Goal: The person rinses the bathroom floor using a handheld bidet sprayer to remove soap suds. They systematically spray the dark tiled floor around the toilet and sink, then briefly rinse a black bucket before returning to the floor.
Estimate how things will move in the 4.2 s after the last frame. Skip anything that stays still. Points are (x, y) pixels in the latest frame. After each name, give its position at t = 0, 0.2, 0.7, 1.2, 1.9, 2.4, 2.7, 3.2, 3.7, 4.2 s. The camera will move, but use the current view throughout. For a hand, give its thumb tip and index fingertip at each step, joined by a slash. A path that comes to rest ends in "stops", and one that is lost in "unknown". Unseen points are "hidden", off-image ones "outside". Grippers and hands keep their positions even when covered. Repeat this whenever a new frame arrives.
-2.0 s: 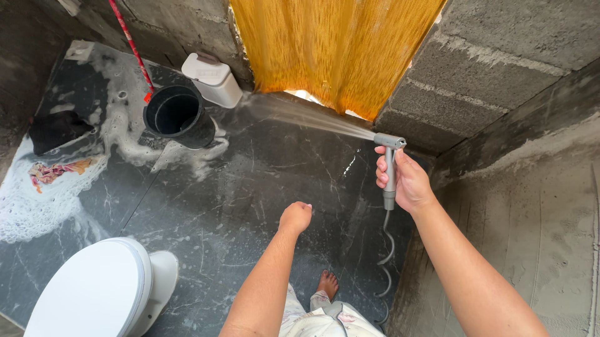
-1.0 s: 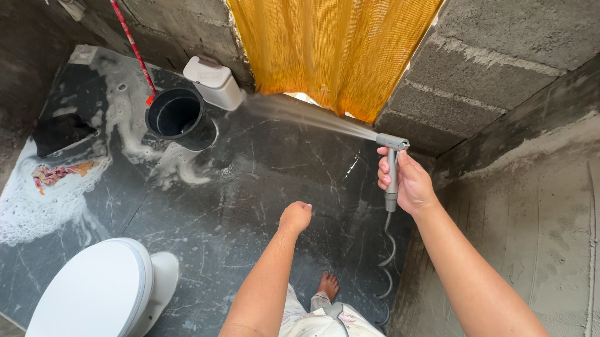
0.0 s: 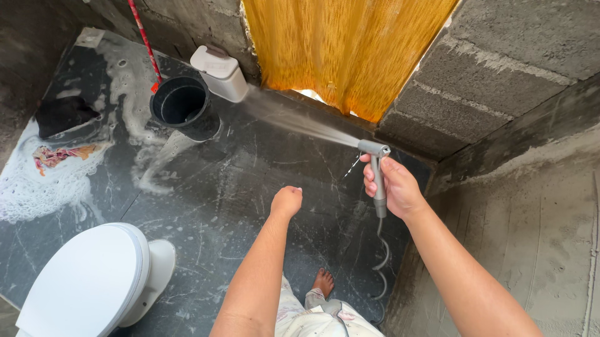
gray handheld bidet sprayer: (377, 171) (368, 183) (383, 172) (379, 191) (353, 183) (353, 204) (354, 215) (340, 225) (343, 203) (347, 199)
left hand: (298, 189)/(297, 192) (297, 190)/(296, 192) (298, 195)/(296, 198) (303, 195)/(301, 198) (272, 217)/(276, 224) (252, 241)/(256, 244) (248, 243)/(252, 242) (263, 248)/(269, 255) (258, 243)/(265, 250) (254, 229)/(260, 233)
right hand: (384, 158)/(364, 159) (372, 167)/(354, 172) (394, 156)/(370, 158) (383, 175)/(365, 179) (360, 168)/(341, 173) (348, 186)/(338, 197) (351, 196)/(339, 208) (337, 207)/(325, 220) (349, 184)/(332, 194) (354, 180)/(337, 189)

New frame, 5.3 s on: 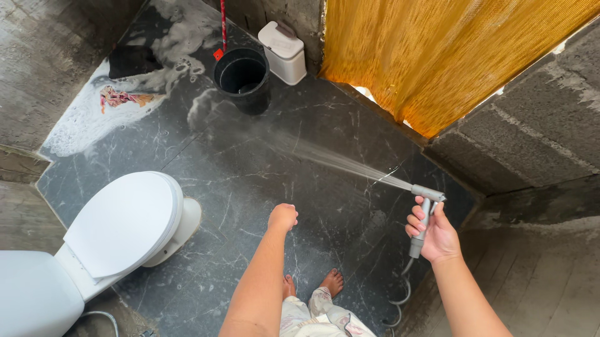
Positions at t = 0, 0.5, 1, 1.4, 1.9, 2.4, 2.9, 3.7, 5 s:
gray handheld bidet sprayer: (424, 214) (464, 220) (474, 226) (485, 233) (489, 234) (466, 234) (434, 234) (428, 248) (436, 202)
left hand: (292, 206)/(294, 210) (293, 206)/(295, 209) (301, 203)/(302, 205) (302, 203)/(303, 205) (303, 203)/(304, 205) (304, 204)/(306, 207) (304, 206)/(306, 207) (299, 212)/(301, 212) (310, 178)/(312, 180)
right hand: (443, 202)/(418, 200) (491, 212)/(466, 206) (503, 220)/(477, 211) (516, 229)/(490, 220) (520, 231)/(494, 221) (488, 225)/(461, 219) (448, 218)/(423, 219) (436, 231)/(417, 233) (451, 187)/(430, 187)

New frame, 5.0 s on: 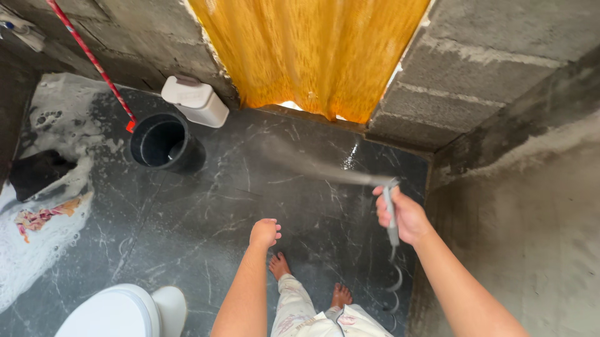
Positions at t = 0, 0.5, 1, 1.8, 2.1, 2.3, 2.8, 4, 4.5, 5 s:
gray handheld bidet sprayer: (389, 206) (318, 182) (233, 174) (196, 176) (187, 176) (181, 176) (138, 169) (131, 185) (98, 180) (94, 174)
black plastic bucket: (164, 142) (164, 142) (164, 142) (164, 142) (165, 144) (159, 149) (74, 198) (82, 212) stops
left hand: (272, 222)/(276, 221) (229, 207)/(234, 206) (217, 191)/(223, 188) (201, 176)/(204, 179) (188, 174)/(197, 179) (174, 180)/(178, 184) (112, 217)/(120, 215) (151, 185)/(158, 183) (119, 178)/(126, 175) (112, 174)/(121, 169)
right hand: (395, 187)/(378, 193) (320, 165)/(306, 175) (228, 162)/(223, 174) unknown

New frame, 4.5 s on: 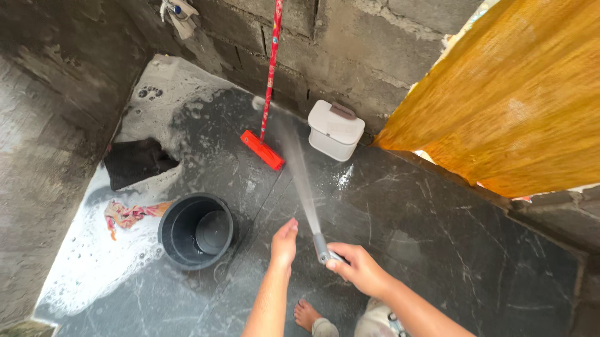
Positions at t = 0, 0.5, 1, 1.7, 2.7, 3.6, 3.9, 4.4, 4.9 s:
gray handheld bidet sprayer: (327, 254) (338, 251) (393, 290) outside outside outside outside outside outside
left hand: (295, 227)/(295, 220) (303, 228)/(304, 218) (282, 252)/(281, 243) (290, 311)/(285, 297) outside outside outside outside/(401, 329) (452, 313)/(446, 305)
right hand: (327, 266)/(321, 258) (338, 261)/(336, 264) (385, 288)/(372, 288) outside outside outside outside outside outside

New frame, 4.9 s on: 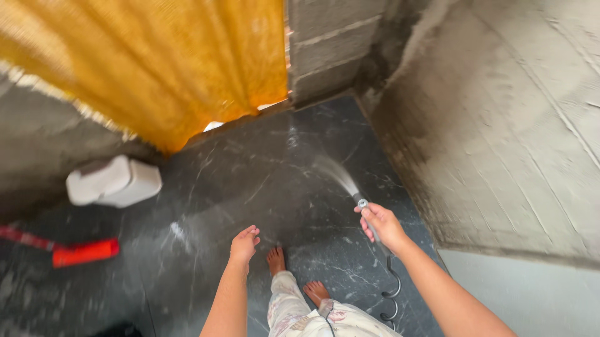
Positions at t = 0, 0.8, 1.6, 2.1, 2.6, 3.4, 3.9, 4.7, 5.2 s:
gray handheld bidet sprayer: (367, 215) (406, 146) (458, 107) (474, 97) (442, 95) (376, 103) (359, 98) (341, 103) (330, 104)
left hand: (253, 232)/(255, 227) (266, 171)/(272, 170) (285, 164)/(289, 163) (317, 167)/(319, 165) (327, 157)/(327, 156) (318, 146)/(318, 146) (310, 147)/(309, 148) (299, 150)/(300, 151) (299, 153)/(299, 154)
right hand: (363, 210)/(355, 211) (409, 129)/(395, 134) (469, 87)/(447, 94) (482, 77)/(459, 87) (445, 77)/(426, 88) (373, 88)/(361, 102) (357, 81)/(344, 97) (337, 86)/(324, 103) (328, 88)/(315, 105)

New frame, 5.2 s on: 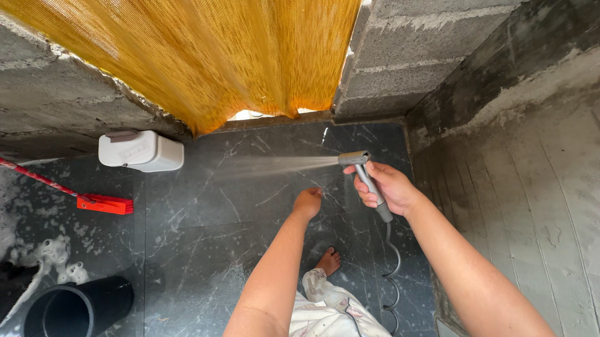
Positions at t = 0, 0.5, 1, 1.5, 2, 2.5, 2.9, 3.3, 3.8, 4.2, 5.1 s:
gray handheld bidet sprayer: (366, 180) (355, 189) (363, 199) (366, 215) (419, 225) (402, 231) (380, 198) (338, 211) (323, 188) (325, 208) (332, 247)
left hand: (320, 192)/(320, 190) (319, 194)/(318, 192) (324, 208)/(325, 211) (333, 234)/(334, 231) (327, 200)/(327, 199) (356, 196)/(359, 194) (375, 178)/(378, 180) (363, 180)/(363, 181) (361, 186)/(362, 187) (360, 192)/(361, 192) (359, 219)/(360, 218)
right hand: (369, 162)/(348, 173) (356, 170)/(336, 183) (359, 182)/(342, 194) (361, 197)/(346, 208) (419, 205)/(405, 209) (398, 231)/(391, 236) (376, 197)/(374, 204) (332, 211)/(325, 213) (316, 190)/(320, 187) (317, 210)/(321, 210) (323, 243)/(329, 244)

